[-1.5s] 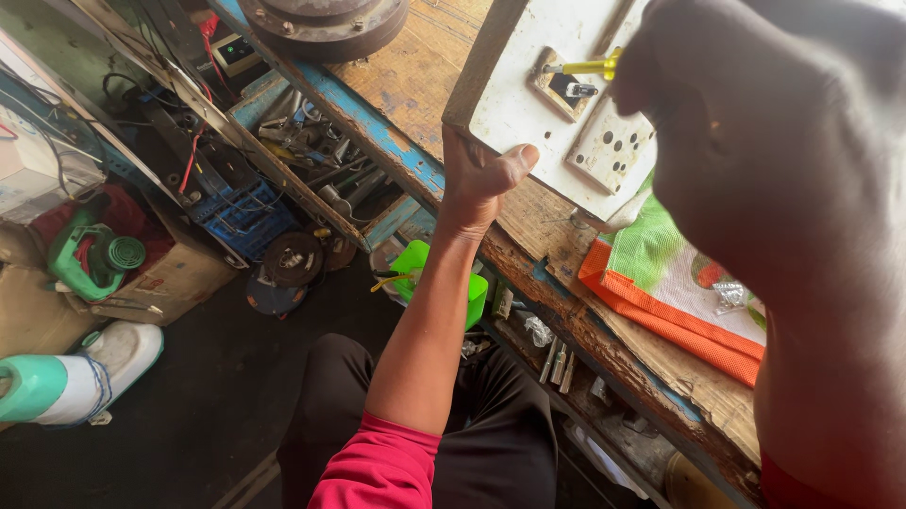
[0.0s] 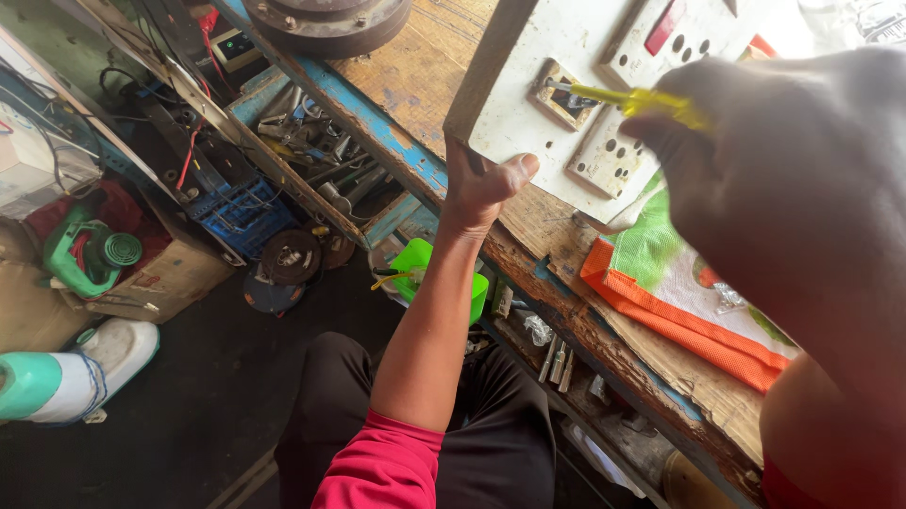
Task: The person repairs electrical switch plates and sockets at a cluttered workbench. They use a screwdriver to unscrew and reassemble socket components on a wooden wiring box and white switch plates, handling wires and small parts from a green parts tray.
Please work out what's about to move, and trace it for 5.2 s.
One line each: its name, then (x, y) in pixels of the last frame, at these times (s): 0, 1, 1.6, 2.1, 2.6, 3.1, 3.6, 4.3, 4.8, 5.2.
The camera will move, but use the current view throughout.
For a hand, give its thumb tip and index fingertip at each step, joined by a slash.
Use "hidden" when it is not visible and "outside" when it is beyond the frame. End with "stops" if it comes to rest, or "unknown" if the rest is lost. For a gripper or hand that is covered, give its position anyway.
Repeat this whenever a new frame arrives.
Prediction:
wooden wiring box with white socket panel: (587, 78) (567, 87) (577, 80) (574, 60) (569, 59) (556, 77) (583, 73) (617, 76) (604, 70) (607, 70)
yellow screwdriver: (640, 102) (647, 87) (680, 25) outside (645, 20) (646, 51) (673, 82) (697, 111) (612, 105) (636, 75)
left hand: (524, 163)/(510, 92) (517, 157)/(495, 94) (520, 133)/(501, 83) (513, 124)/(486, 69) (512, 125)/(488, 70) (504, 107)/(492, 94) (511, 109)/(493, 90) (541, 81)/(515, 45) (563, 60)/(563, 59) (573, 68)/(569, 62)
right hand: (640, 129)/(652, 104) (628, 97)/(653, 65) (675, 49)/(681, 35) (685, 12)/outside outside (639, 51)/(641, 49) (646, 95)/(661, 60) (680, 118)/(649, 90) (609, 147)/(620, 117) (640, 119)/(642, 79)

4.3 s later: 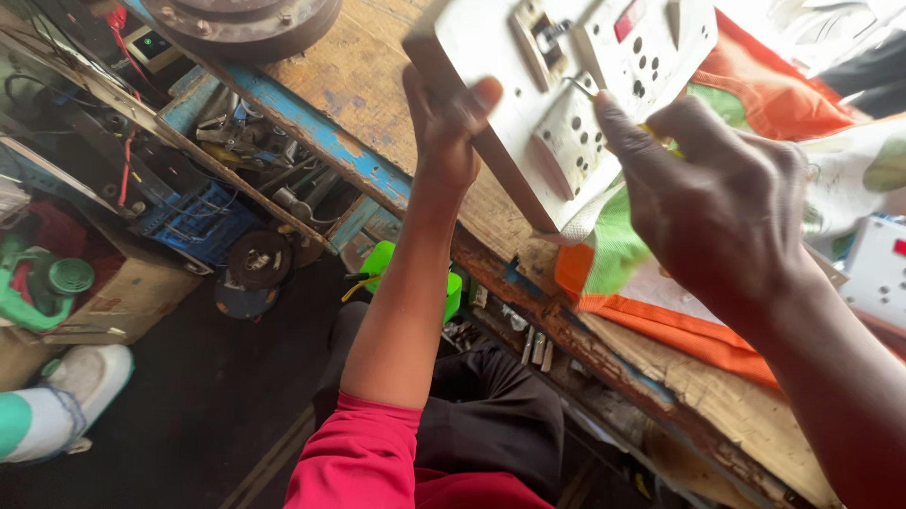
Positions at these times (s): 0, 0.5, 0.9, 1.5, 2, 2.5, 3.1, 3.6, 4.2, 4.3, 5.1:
wooden wiring box with white socket panel: (563, 78) (549, 75) (552, 76) (555, 74) (549, 82) (544, 83) (533, 94) (528, 92) (527, 78) (539, 62) (536, 60)
yellow screwdriver: (644, 130) (561, 115) (580, 87) (585, 80) (575, 76) (592, 81) (612, 86) (562, 60) (572, 73) (614, 84) (596, 37)
left hand: (484, 92)/(454, 47) (505, 68)/(506, 64) (516, 77)/(512, 69) (520, 81)/(521, 72) (510, 87)/(512, 81) (484, 71)/(476, 56) (493, 78)/(487, 80) (488, 77)/(451, 46) (482, 74)/(440, 37) (488, 56)/(446, 17) (483, 47)/(446, 9)
right hand: (628, 137)/(594, 110) (562, 157)/(570, 128) (589, 131)/(587, 93) (607, 102)/(598, 96) (617, 100)/(583, 100) (673, 71)/(676, 81) (609, 89)/(594, 63) (596, 96)/(572, 75) (584, 98)/(570, 66) (605, 87)/(584, 49) (597, 69)/(589, 31)

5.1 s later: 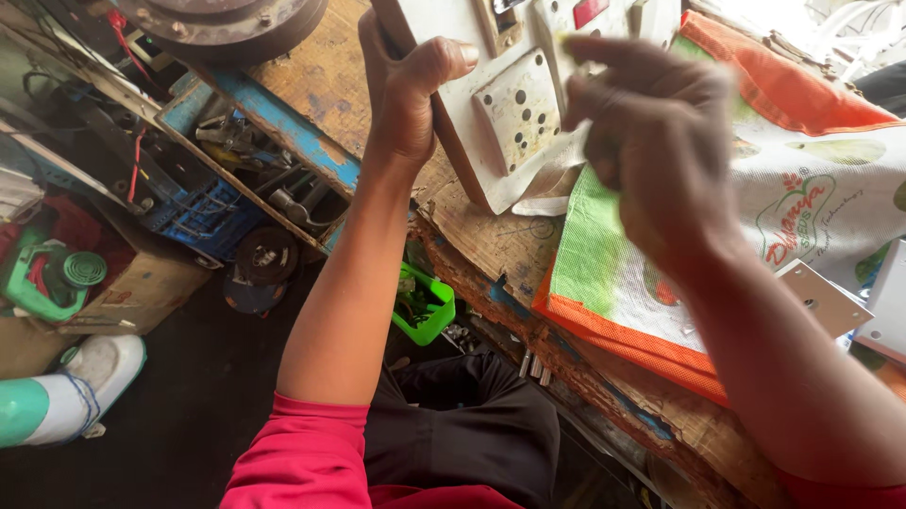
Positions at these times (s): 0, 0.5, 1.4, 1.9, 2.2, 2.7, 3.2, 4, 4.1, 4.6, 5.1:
yellow screwdriver: (569, 48) (588, 96) (585, 55) (594, 80) (596, 83) (599, 84) (600, 101) (600, 54) (626, 48) (597, 40) (607, 42)
left hand: (454, 55)/(418, 12) (455, 56)/(419, 11) (450, 57)/(417, 12) (449, 58)/(412, 4) (452, 56)/(414, 2) (453, 55)/(412, 1) (465, 60)/outside (447, 56)/outside (447, 58)/outside (448, 59)/outside (449, 57)/outside
right hand: (570, 85)/(561, 41) (565, 107)/(558, 48) (580, 87)/(580, 36) (576, 94)/(574, 49) (571, 89)/(578, 51) (593, 97)/(585, 59) (581, 104)/(573, 69) (613, 104)/(594, 76) (624, 87)/(611, 58) (639, 86)/(636, 64) (642, 73)/(654, 57)

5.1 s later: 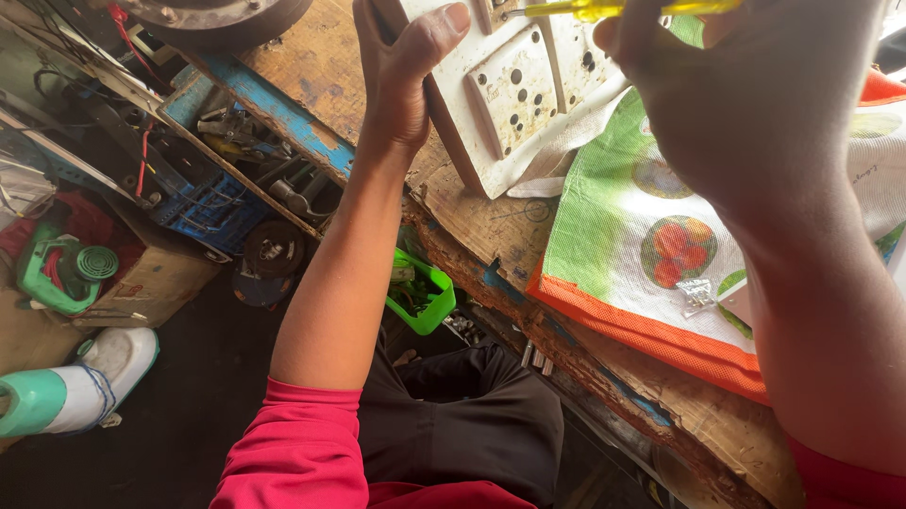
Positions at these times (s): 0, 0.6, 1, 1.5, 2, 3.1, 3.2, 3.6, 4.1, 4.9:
yellow screwdriver: (609, 7) (635, 10) (620, 11) (620, 2) (612, 7) (628, 4) (620, 4) (619, 0) hidden hidden
left hand: (447, 31)/outside (455, 31)/outside (453, 30)/outside (442, 21)/outside (448, 20)/outside (440, 20)/outside (435, 16)/outside (435, 14)/outside (442, 21)/outside (463, 44)/outside
right hand: (646, 38)/(658, 21) (640, 53)/(653, 28) (637, 49)/(648, 24) (632, 32)/(645, 10) (631, 29)/(646, 11) (616, 24)/outside (608, 25)/outside (622, 7)/(625, 2) outside outside/(730, 6)

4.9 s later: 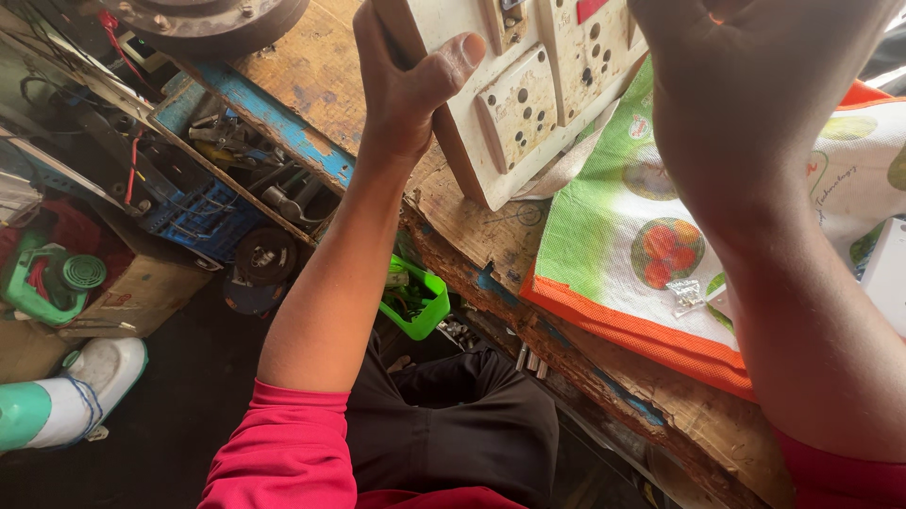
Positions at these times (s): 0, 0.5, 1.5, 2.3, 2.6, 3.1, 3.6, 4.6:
wooden wiring box with white socket panel: (521, 59) (529, 65) (541, 73) (549, 72) (552, 77) hidden hidden hidden
yellow screwdriver: hidden hidden hidden (639, 13) (767, 22) (772, 31) (742, 29) (677, 33)
left hand: (461, 53)/outside (475, 65)/outside (497, 76)/(477, 29) (473, 59)/(473, 25) (428, 7)/outside unknown
right hand: (682, 1)/(718, 18) (668, 39)/(690, 63) (700, 39)/(709, 51) (704, 45)/(706, 40) (697, 53)/(725, 62) (706, 42)/(716, 31) (689, 55)/(710, 45) (697, 27)/(700, 87)

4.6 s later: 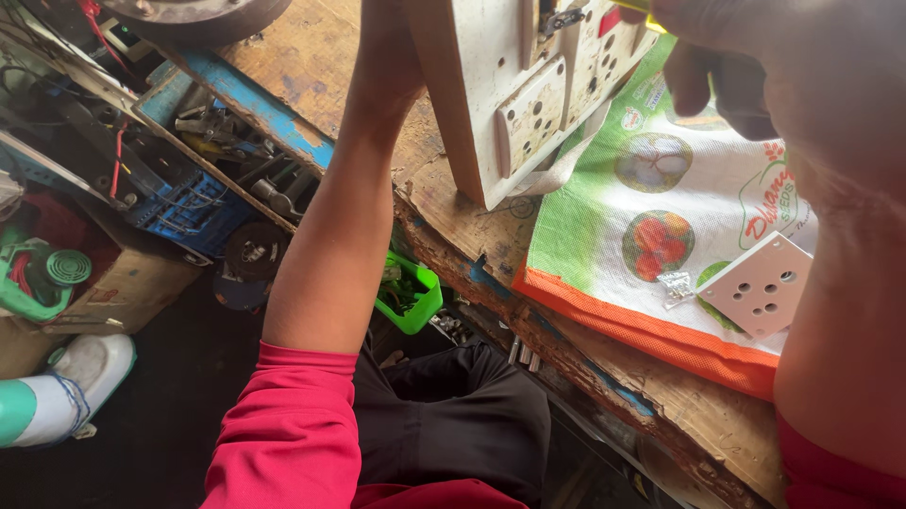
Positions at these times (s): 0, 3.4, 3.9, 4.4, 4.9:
yellow screwdriver: (640, 9) outside hidden hidden hidden
right hand: (659, 1)/(665, 66) outside/(671, 33) outside/(676, 39) outside/(686, 36) (697, 4)/(689, 41)

